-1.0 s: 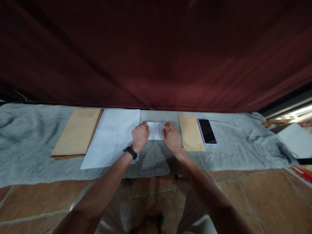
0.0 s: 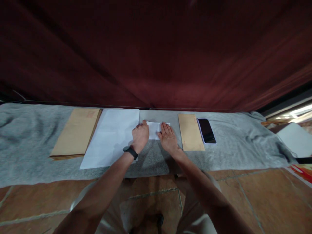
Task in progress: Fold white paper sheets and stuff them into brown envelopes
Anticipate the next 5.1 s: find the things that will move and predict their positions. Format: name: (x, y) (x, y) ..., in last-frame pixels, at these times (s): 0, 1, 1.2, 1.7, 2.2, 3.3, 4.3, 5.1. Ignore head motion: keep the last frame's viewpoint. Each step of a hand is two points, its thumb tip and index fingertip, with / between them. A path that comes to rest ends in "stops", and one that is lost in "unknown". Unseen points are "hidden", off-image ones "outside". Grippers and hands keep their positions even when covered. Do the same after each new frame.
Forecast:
left hand: (146, 126)/(144, 124) (155, 137)/(152, 127) (155, 137)/(153, 127) (155, 137)/(153, 127) (158, 134)/(157, 125) (155, 133)/(152, 124) (150, 134)/(149, 125) (163, 144)/(162, 133)
right hand: (158, 133)/(161, 125) (159, 134)/(161, 125) (160, 134)/(163, 125) (162, 132)/(163, 124) (160, 136)/(158, 127) (166, 132)/(168, 124) (165, 134)/(166, 125) (159, 134)/(159, 127)

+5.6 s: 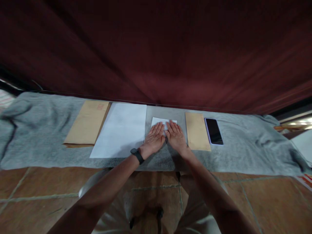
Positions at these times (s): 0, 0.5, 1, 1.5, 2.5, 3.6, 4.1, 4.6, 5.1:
left hand: (162, 136)/(164, 126) (161, 133)/(160, 123) (160, 130)/(159, 121) (160, 129)/(158, 120) (160, 129)/(158, 120) (165, 140)/(166, 130) (165, 141)/(168, 130) (164, 134)/(165, 125) (160, 130)/(160, 121)
right hand: (166, 132)/(167, 123) (168, 132)/(170, 123) (170, 132)/(173, 123) (172, 131)/(173, 123) (172, 133)/(173, 125) (168, 132)/(166, 126) (164, 132)/(164, 124) (167, 132)/(167, 124) (169, 132)/(171, 123)

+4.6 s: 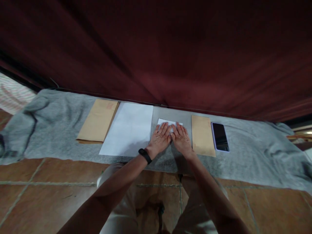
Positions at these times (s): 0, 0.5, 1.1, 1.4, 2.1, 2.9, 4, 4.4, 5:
folded white paper sheet: (170, 128) (170, 129) (171, 129) (170, 129) (170, 128) (180, 120) (171, 130) stops
left hand: (169, 136)/(171, 127) (166, 132)/(166, 122) (164, 130)/(163, 121) (162, 128)/(163, 120) (161, 127)/(160, 115) (169, 126)/(169, 120) (160, 124)/(164, 118) (173, 137)/(175, 129) (173, 140)/(176, 129)
right hand: (172, 134)/(173, 126) (174, 134)/(177, 125) (179, 134)/(181, 126) (172, 137)/(174, 127) (169, 138)/(170, 127) (182, 126)/(176, 124) (179, 137)/(180, 139) (180, 136)/(180, 139) (173, 133)/(173, 126)

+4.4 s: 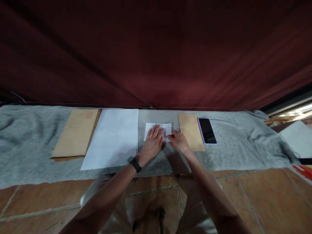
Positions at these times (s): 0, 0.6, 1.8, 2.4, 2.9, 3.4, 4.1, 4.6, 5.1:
folded white paper sheet: (158, 132) (158, 132) (159, 132) (159, 132) (159, 133) (159, 132) (160, 134) (161, 124) (165, 134)
left hand: (162, 138)/(163, 130) (162, 141)/(164, 131) (153, 138)/(150, 127) (158, 137)/(157, 127) (156, 137)/(152, 127) (155, 137)/(150, 127) (154, 137)/(152, 127) (154, 132)/(147, 121) (150, 133)/(152, 132)
right hand: (169, 136)/(169, 139) (161, 135)/(160, 127) (166, 135)/(170, 126) (162, 136)/(162, 127) (164, 136)/(168, 127) (167, 139)/(171, 130) (168, 130)/(167, 126) (168, 131)/(170, 131) (168, 132)/(168, 130)

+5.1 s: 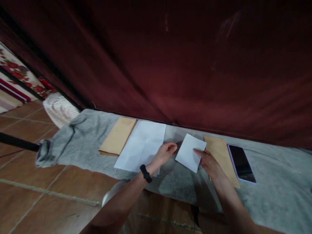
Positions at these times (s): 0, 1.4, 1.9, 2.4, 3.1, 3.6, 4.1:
folded white paper sheet: (191, 152) (187, 157) (196, 155) stops
brown envelope: (118, 135) (98, 121) (162, 133) (167, 136) (173, 145) (176, 154) (173, 152)
left hand: (176, 148)/(177, 148) (96, 126)/(93, 127) (160, 140)/(153, 143) (164, 143)/(160, 142) (176, 164)/(176, 141) (170, 171)/(176, 143) (170, 162)/(176, 142)
right hand: (194, 151)/(194, 149) (192, 153)/(195, 148) (183, 148)/(179, 144) (183, 150)/(180, 148) (191, 150)/(189, 147) (190, 156)/(186, 151) (190, 154)/(187, 149)

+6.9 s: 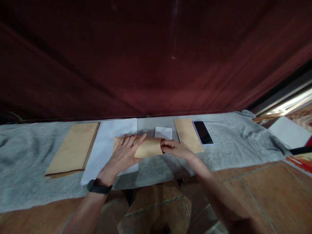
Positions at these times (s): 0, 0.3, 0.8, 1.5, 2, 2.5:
folded white paper sheet: (163, 136) (163, 136) (162, 140) (172, 127) (170, 129) (171, 141)
brown envelope: (139, 147) (132, 144) stops
left hand: (140, 155)/(146, 135) (133, 153)/(134, 131) (132, 154)/(131, 131) stops
right hand: (160, 148)/(158, 147) (168, 139)/(172, 135) (166, 142)/(172, 138) (175, 132)/(175, 128) (174, 134)/(174, 130) (175, 132)/(173, 135)

